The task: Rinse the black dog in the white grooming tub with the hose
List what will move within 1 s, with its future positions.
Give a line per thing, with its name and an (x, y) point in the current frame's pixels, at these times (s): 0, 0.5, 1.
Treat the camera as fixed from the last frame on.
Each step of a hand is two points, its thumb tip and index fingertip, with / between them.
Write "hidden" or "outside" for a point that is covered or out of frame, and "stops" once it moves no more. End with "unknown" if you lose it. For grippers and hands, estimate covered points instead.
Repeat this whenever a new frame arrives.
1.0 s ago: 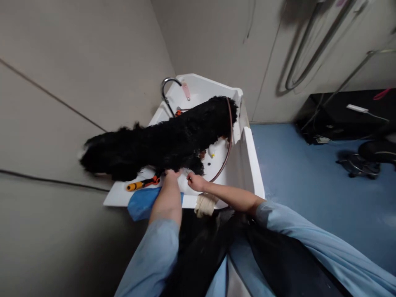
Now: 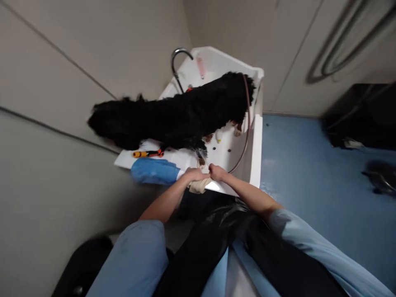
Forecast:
brown shower hose with spray nozzle: (245, 147) (250, 134) (252, 135)
beige cloth: (199, 185) (205, 178) (202, 179)
left hand: (208, 173)/(201, 175) (201, 181)/(198, 178) (195, 158)/(198, 158)

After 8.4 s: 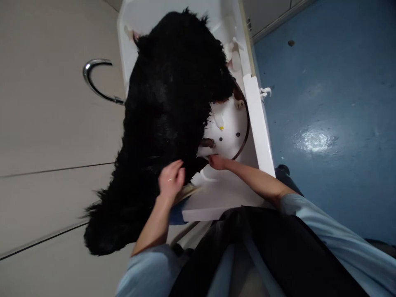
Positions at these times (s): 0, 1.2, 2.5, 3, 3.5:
brown shower hose with spray nozzle: (246, 139) (249, 129) hidden hidden (241, 123)
left hand: (180, 167)/(181, 162) (131, 154)/(123, 149) (135, 151)/(127, 144) (134, 147)/(127, 142) (136, 146)/(128, 140)
right hand: (211, 161)/(210, 163) (211, 147)/(210, 150) unknown

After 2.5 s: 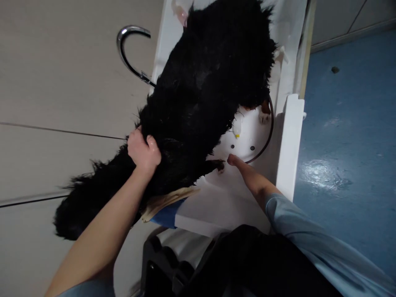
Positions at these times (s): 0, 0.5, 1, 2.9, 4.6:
brown shower hose with spray nozzle: hidden hidden (269, 142) (264, 199) (269, 174)
left hand: (149, 138)/(142, 127) (150, 135)/(143, 125) (152, 134)/(145, 123) (194, 177)/(197, 178) (202, 192)/(203, 190)

